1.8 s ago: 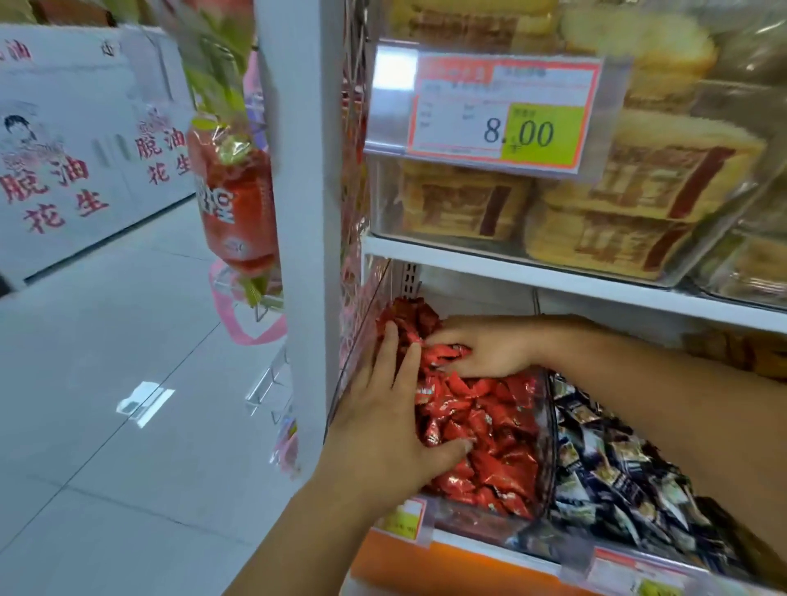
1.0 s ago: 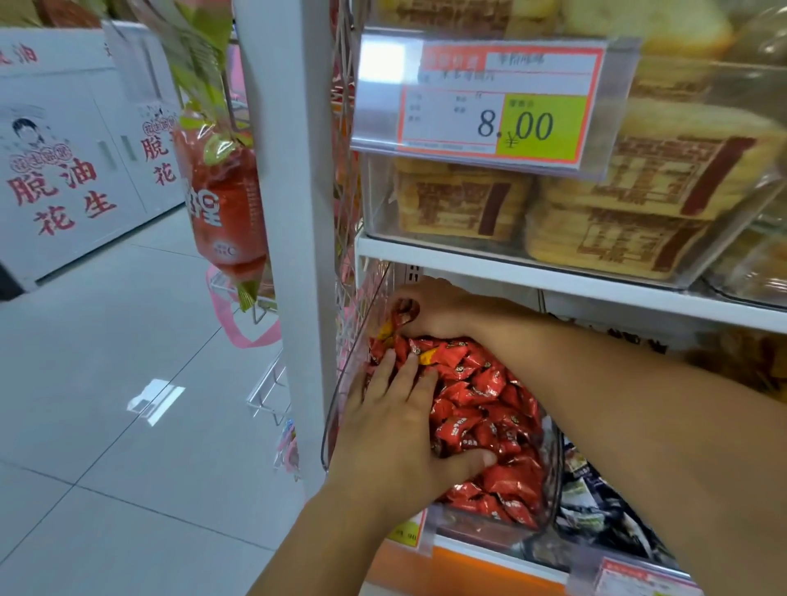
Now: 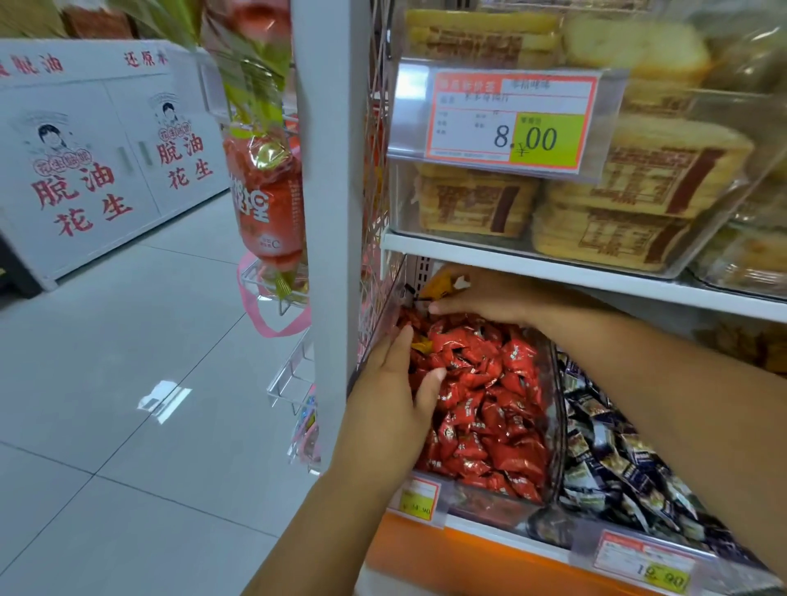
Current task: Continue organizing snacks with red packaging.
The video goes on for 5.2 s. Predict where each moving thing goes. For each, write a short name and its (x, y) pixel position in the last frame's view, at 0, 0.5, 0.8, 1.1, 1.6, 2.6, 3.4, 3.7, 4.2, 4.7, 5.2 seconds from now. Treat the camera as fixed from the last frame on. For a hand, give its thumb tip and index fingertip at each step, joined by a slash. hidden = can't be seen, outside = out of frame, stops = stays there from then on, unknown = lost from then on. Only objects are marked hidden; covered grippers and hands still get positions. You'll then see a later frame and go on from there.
yellow wrapped candy: (440, 284) (398, 339) (398, 351) (396, 353) (406, 340) (396, 375) (378, 393) (388, 380) (388, 366) outside hidden
yellow wrapped candy: (422, 347) (423, 348) (455, 294) (450, 300) (438, 313) (427, 333) (397, 352) (407, 340) (407, 330) outside hidden
yellow wrapped candy: hidden hidden hidden hidden hidden hidden (420, 332) (436, 343) (431, 281) outside hidden
left hand: (443, 364)/(411, 312) (406, 351)/(408, 344) (405, 358)/(405, 345) (403, 358)/(410, 353) (428, 334)/(419, 302) (436, 360)/(437, 341) (417, 376)/(417, 363) (425, 366)/(421, 347) (427, 351)/(423, 335) outside outside
right hand: (427, 309)/(421, 300) (431, 354)/(419, 340) (447, 301)/(441, 303) (402, 338)/(391, 330) (445, 298)/(445, 305) (458, 348)/(452, 322) (424, 334)/(413, 326) (439, 328)/(427, 319) (427, 286)/(430, 276) outside outside

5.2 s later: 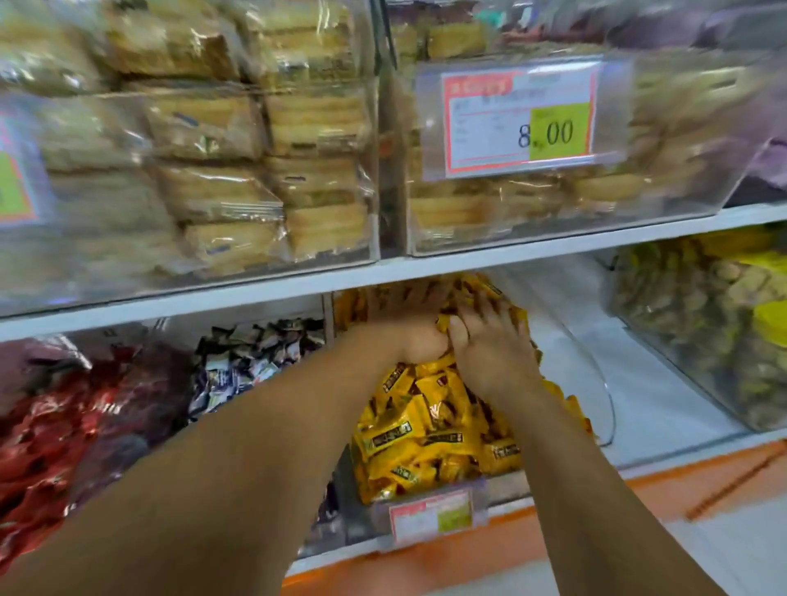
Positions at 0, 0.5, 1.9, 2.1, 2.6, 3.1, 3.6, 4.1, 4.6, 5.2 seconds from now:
navy and white wrapped candy: hidden hidden hidden hidden (44, 504) (36, 497) outside outside outside hidden
navy and white wrapped candy: hidden hidden hidden (25, 445) (25, 445) (84, 428) (65, 429) outside outside hidden
left hand: (455, 330)/(448, 280) (77, 453)/(90, 376) (15, 524)/(9, 435) (14, 527)/(4, 433) (20, 490)/(15, 430) (54, 500)/(58, 465) outside outside outside outside/(9, 418)
right hand: (454, 316)/(458, 292) (325, 349)/(310, 332) (126, 429)/(108, 420) (91, 417)/(68, 401) (49, 406)/(31, 401) (130, 458)/(146, 406) (110, 443)/(118, 411) outside (61, 380)/(36, 367) (139, 373)/(94, 386)

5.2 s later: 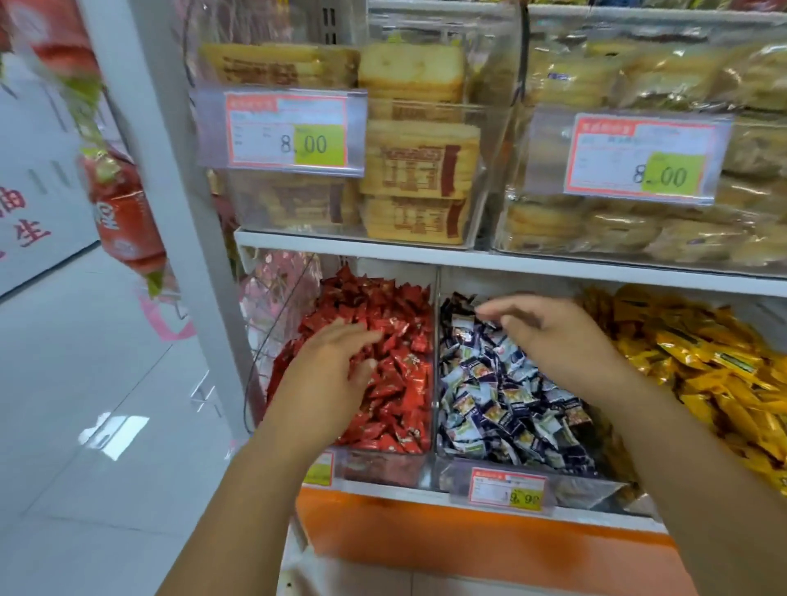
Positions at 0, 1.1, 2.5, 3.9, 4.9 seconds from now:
navy and white wrapped candy: hidden hidden (337, 339) (373, 334) (535, 328)
navy and white wrapped candy: hidden hidden (358, 370) (358, 370) (486, 336)
left hand: (370, 355)/(380, 323) (262, 445)/(280, 426) (311, 380)/(293, 319) (318, 327)/(331, 322) (483, 344)/(482, 308)
right hand: (501, 317)/(471, 317) (325, 414)/(283, 397) (328, 366)/(311, 336) (394, 306)/(384, 302) (516, 330)/(515, 317)

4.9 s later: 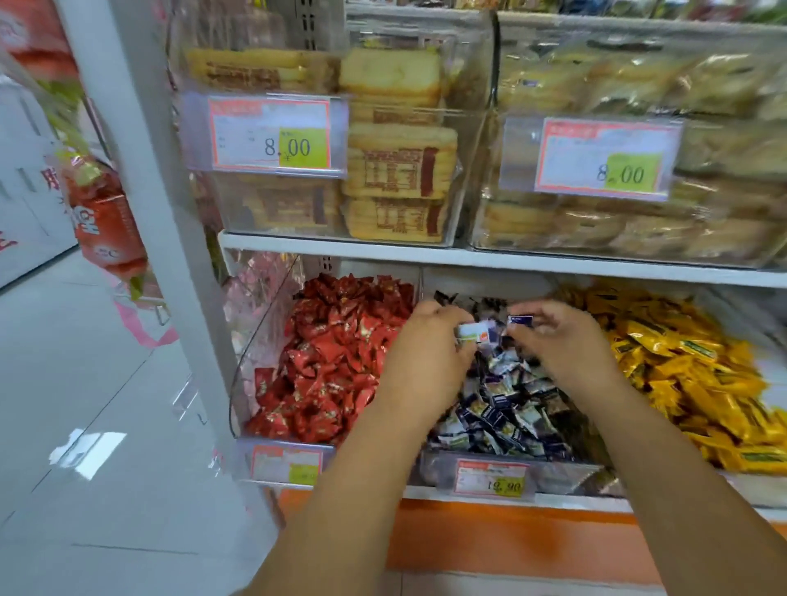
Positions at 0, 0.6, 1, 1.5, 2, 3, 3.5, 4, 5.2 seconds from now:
left hand: (473, 339)/(471, 305) (325, 410)/(331, 381) (313, 419)/(328, 417) (318, 425)/(330, 392) (316, 419)/(327, 388) (272, 392)/(271, 336) (306, 379)/(311, 335) (317, 362)/(323, 354) (398, 401)/(390, 365)
right hand: (504, 325)/(502, 313) (353, 367)/(327, 365) (331, 394)/(310, 366) (297, 328)/(309, 269) (343, 406)/(312, 357) (328, 402)/(304, 356) (362, 367)/(339, 343) (348, 368)/(344, 352) (424, 324)/(400, 324)

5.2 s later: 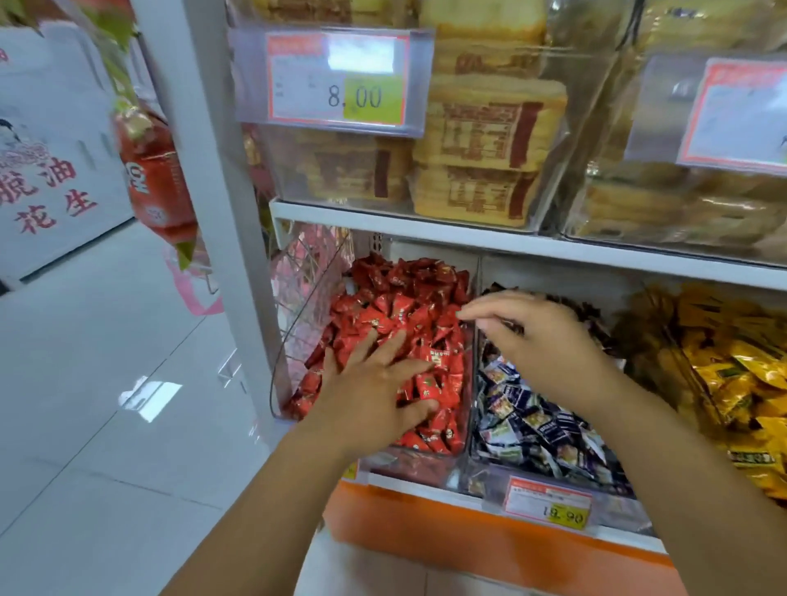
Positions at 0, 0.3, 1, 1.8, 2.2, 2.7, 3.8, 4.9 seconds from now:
navy and white wrapped candy: hidden hidden (321, 337) (321, 337) (321, 300) (343, 273) hidden hidden
left hand: (440, 401)/(434, 360) (407, 403)/(397, 382) (389, 413)/(375, 376) (373, 379)/(332, 307) (371, 375)/(327, 302) (377, 376)/(337, 306) (374, 356)/(341, 293) (397, 386)/(354, 304)
right hand: (478, 319)/(450, 317) (428, 392)/(382, 339) (400, 332)/(374, 308) (380, 328)/(374, 309) (370, 280)/(368, 276) (387, 284)/(390, 267) (351, 277)/(354, 287) (363, 309)/(371, 277)

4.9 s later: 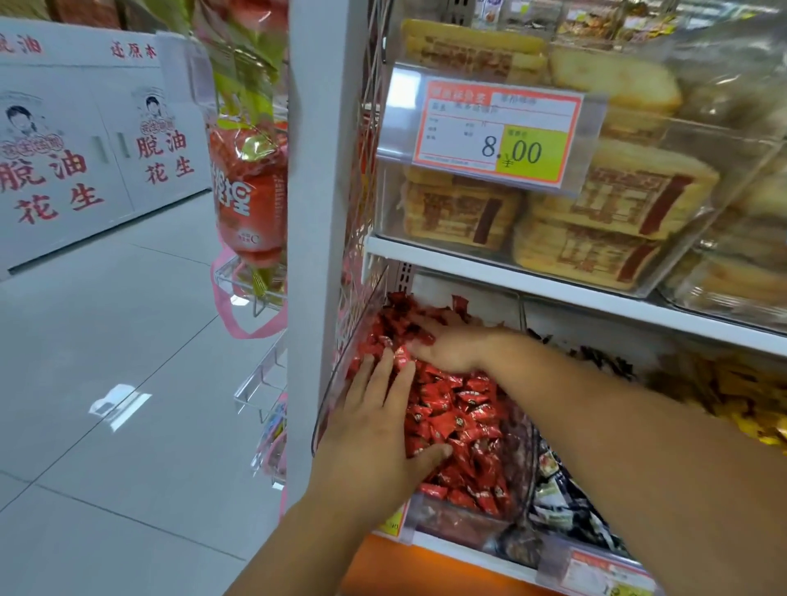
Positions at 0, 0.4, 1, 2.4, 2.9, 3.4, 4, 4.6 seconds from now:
navy and white wrapped candy: hidden hidden hidden (425, 371) (397, 348) (387, 358) (382, 371) (466, 367)
navy and white wrapped candy: hidden hidden hidden (453, 380) (442, 393) (453, 375) (411, 365) (550, 341)
left hand: (451, 435)/(410, 342) (450, 449)/(417, 345) (444, 447)/(417, 346) (424, 377)/(430, 349) (388, 344)/(399, 327) (372, 353)/(384, 323) (364, 367)/(385, 335) (456, 360)/(470, 328)
right hand: (402, 344)/(408, 310) (434, 330)/(418, 332) (415, 359)/(406, 334) (466, 387)/(451, 330) (438, 392)/(429, 367) (438, 386)/(435, 358) (413, 367)/(415, 358) (519, 336)/(519, 337)

